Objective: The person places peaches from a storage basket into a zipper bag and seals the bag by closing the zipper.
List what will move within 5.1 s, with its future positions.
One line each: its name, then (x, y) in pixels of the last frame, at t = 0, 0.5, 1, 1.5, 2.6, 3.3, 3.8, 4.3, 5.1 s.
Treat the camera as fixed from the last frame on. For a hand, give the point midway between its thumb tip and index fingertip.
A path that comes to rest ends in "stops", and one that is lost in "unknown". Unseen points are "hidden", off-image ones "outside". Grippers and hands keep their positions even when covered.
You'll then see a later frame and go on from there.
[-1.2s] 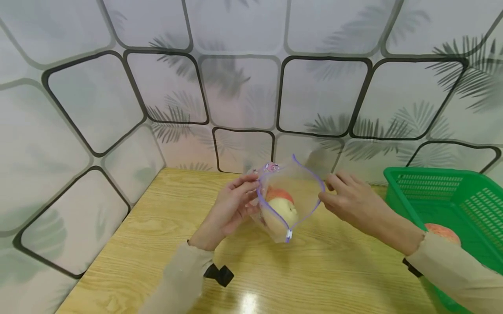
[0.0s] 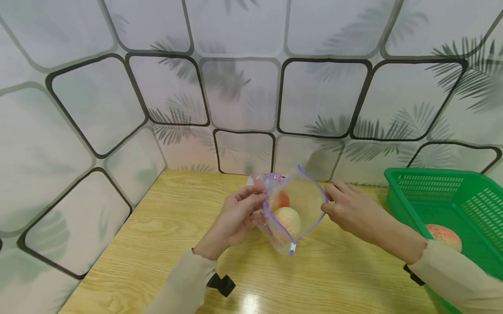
right hand: (328, 210) (334, 212) (355, 212) (387, 211) (422, 214) (436, 220) (430, 229) (438, 243) (444, 239)

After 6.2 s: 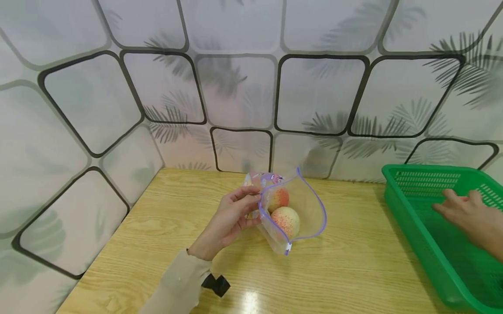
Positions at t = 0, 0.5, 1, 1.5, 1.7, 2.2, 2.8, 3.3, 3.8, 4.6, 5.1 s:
yellow-red peach: hidden hidden (463, 197) (460, 192) (458, 191) (445, 191) (418, 194) (403, 195) (382, 191) (337, 193) (317, 198)
right hand: (452, 207) (453, 195) (458, 192) (457, 191) (456, 192) (443, 190) (414, 201) (398, 203) (375, 198) (332, 204) (312, 209)

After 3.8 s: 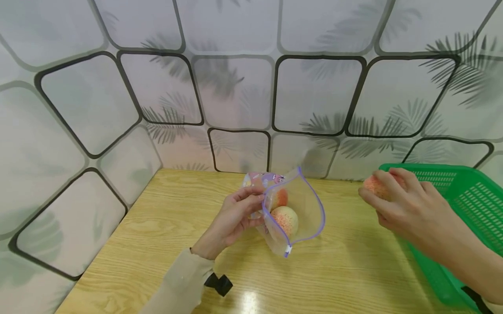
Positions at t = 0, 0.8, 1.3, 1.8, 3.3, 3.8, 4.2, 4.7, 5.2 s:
yellow-red peach: (378, 191) (335, 193) (315, 198) (296, 199) (301, 198) (301, 198) (300, 205) (299, 211) (299, 213)
left hand: (262, 194) (265, 194) (265, 194) (266, 193) (264, 191) (271, 179) (272, 188) (275, 194) (273, 197)
right hand: (372, 197) (330, 204) (310, 209) (299, 209) (319, 203) (324, 200) (320, 208) (323, 217) (342, 214)

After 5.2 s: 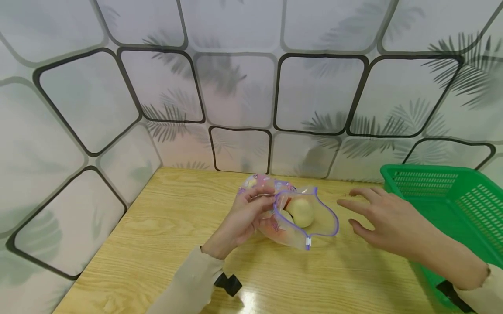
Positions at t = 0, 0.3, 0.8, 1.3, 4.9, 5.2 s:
right hand: (343, 213) (375, 210) (423, 221) (455, 221) (442, 216) (438, 215)

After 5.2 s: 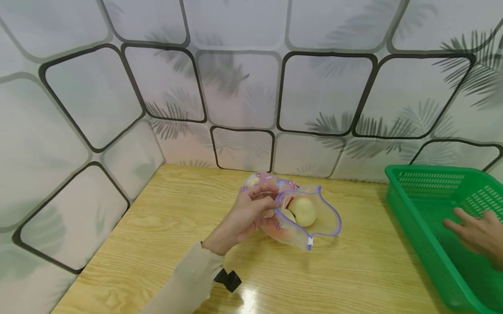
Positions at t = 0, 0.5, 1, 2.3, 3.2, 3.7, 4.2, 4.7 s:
yellow-red peach: hidden hidden (460, 227) (445, 217) (413, 212) (391, 213) (368, 214) (342, 216)

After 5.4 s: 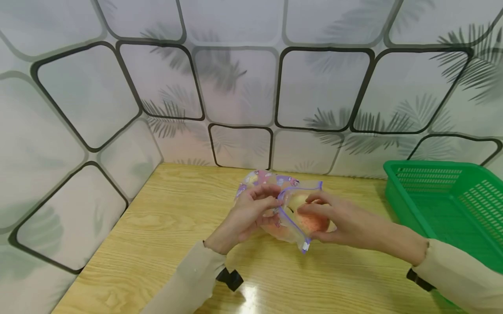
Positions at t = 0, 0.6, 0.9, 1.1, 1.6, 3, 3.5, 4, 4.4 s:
clear zipper bag with purple seal: (284, 211) (282, 214) (281, 214) (281, 214) (280, 210) (285, 206) (289, 199) (286, 196) (286, 192)
yellow-red peach: (300, 205) (300, 205) (300, 205) (300, 205) (300, 205) (304, 214) (295, 203) (295, 197) (293, 189)
yellow-red peach: (314, 221) (304, 235) (302, 237) (302, 238) (302, 238) (291, 229) (264, 205) (258, 196) (256, 189)
left hand: (282, 196) (284, 198) (282, 198) (282, 199) (289, 248) (266, 243) (237, 205) (226, 178) (226, 163)
right hand: (305, 225) (308, 239) (310, 244) (320, 235) (335, 195) (346, 196) (353, 191) (358, 173) (358, 161)

